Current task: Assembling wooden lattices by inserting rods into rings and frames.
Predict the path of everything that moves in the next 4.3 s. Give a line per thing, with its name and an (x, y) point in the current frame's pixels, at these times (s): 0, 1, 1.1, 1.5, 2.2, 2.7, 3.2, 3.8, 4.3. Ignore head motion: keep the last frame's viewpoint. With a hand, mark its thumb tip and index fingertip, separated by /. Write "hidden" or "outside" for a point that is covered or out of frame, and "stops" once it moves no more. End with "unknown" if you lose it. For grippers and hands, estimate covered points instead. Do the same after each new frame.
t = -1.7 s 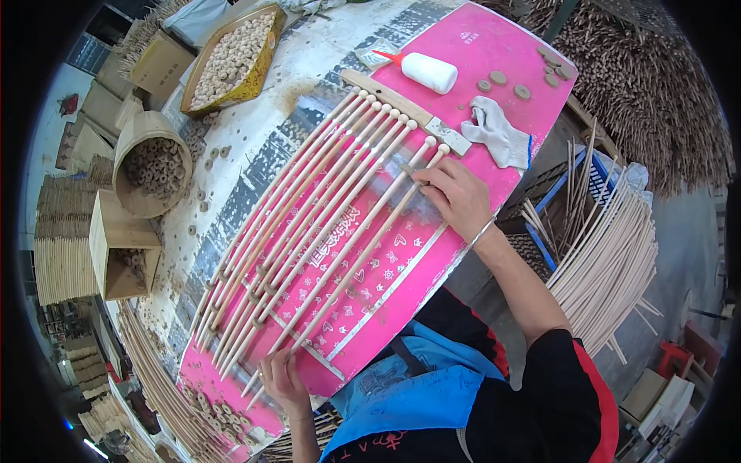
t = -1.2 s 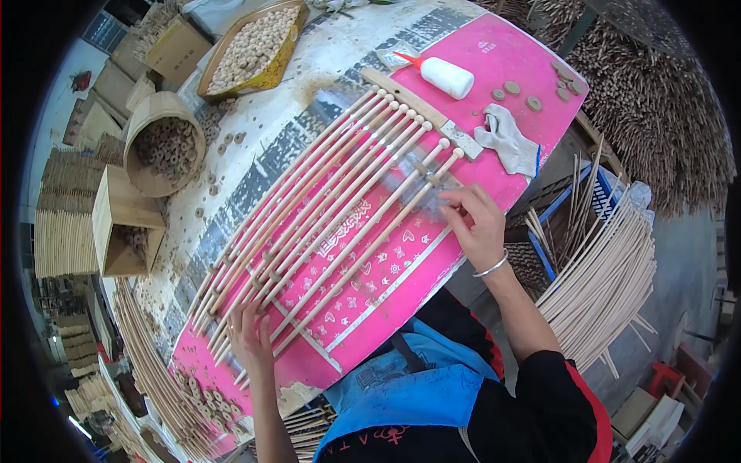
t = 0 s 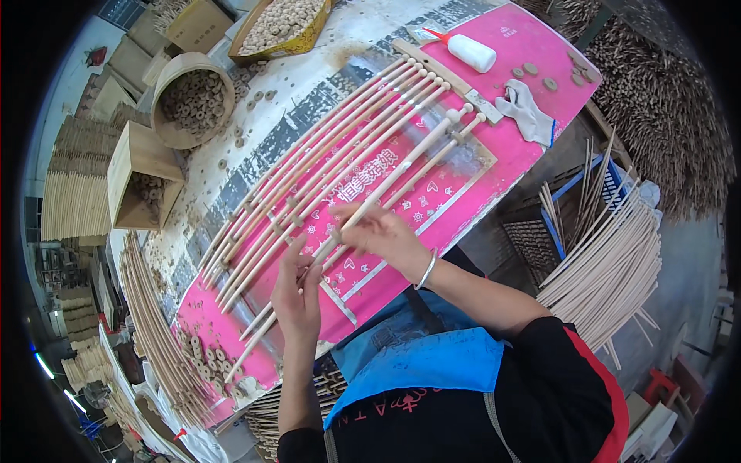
ball-tipped wooden rod: (342, 234) (339, 250) (340, 249) (343, 242) (345, 206) (355, 202) (358, 201) (356, 205) (347, 204)
small brown ring: (337, 235) (405, 176) (406, 175) (414, 169) (436, 124) (442, 118) stops
left hand: (320, 266)/(305, 237) (316, 276)/(315, 259) (316, 275)/(315, 257) (319, 268)/(321, 251) (338, 208)/(343, 194) (352, 196)/(356, 182) (356, 196)/(360, 181) (348, 198)/(349, 178) (308, 220)/(311, 203)
right hand: (345, 231)/(333, 226) (402, 184)/(395, 171) (407, 180)/(397, 166) (421, 173)/(409, 166) (476, 144)/(472, 147) (476, 117)/(471, 113) (454, 105)/(450, 101) (450, 116)/(446, 110) (503, 120)/(499, 114)

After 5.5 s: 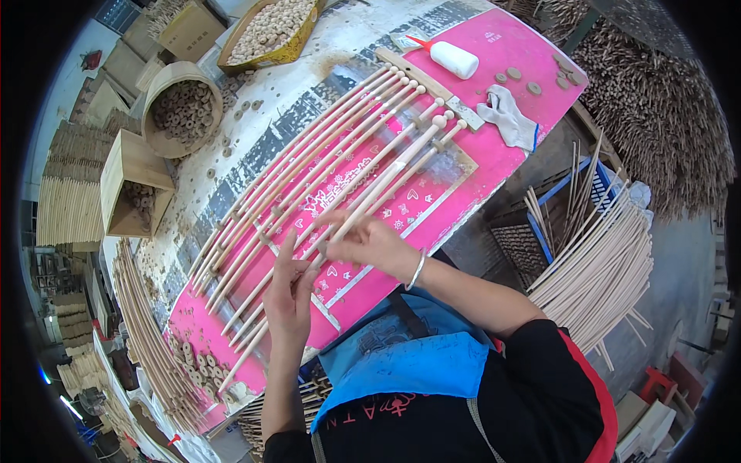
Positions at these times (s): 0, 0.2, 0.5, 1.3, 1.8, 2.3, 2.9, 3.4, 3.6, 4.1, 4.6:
ball-tipped wooden rod: (328, 247) (331, 250) (324, 261) (321, 257) (325, 235) (332, 192) (332, 191) (320, 200) stops
ball-tipped wooden rod: (307, 194) (307, 194) (307, 194) (307, 194) (307, 194) (307, 194) (307, 194) (304, 196) (327, 228) (329, 241) (343, 253)
small brown ring: (325, 248) (344, 233) (388, 184) (397, 182) (400, 158) (407, 109) stops
left hand: (314, 273)/(292, 233) (311, 278)/(293, 241) (305, 288)/(298, 264) (305, 279)/(305, 261) (304, 250)/(308, 233) (326, 189)/(329, 176) (325, 191)/(328, 173) (290, 208)/(297, 189) (298, 248)/(306, 225) (300, 285)/(290, 264) (333, 271)/(322, 231)
right hand: (328, 248)/(318, 239) (345, 235)/(332, 224) (384, 188)/(373, 181) (396, 190)/(389, 180) (405, 160)/(404, 163) (442, 146)/(435, 147) (445, 155)/(438, 155) (412, 180)/(404, 176) (363, 186)/(347, 189) (348, 210)/(336, 223) (352, 252)/(341, 239)

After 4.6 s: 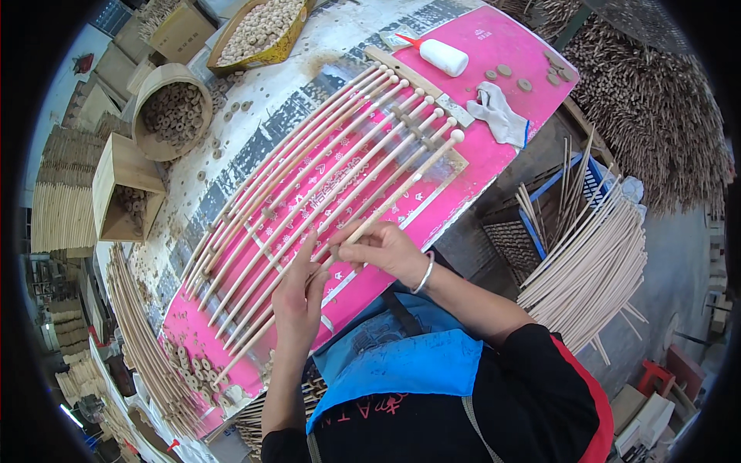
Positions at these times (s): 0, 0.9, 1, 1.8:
ball-tipped wooden rod: (333, 255) (339, 264) (340, 263) (358, 238)
small brown ring: (337, 250) (419, 188) (421, 189) (441, 161)
left hand: (323, 273)/(310, 233) (326, 282)/(326, 264) (328, 282)/(329, 264) (356, 243)/(358, 227)
right hand: (341, 254)/(330, 241) (417, 195)/(409, 187) (420, 194)/(413, 186) (444, 172)/(453, 163)

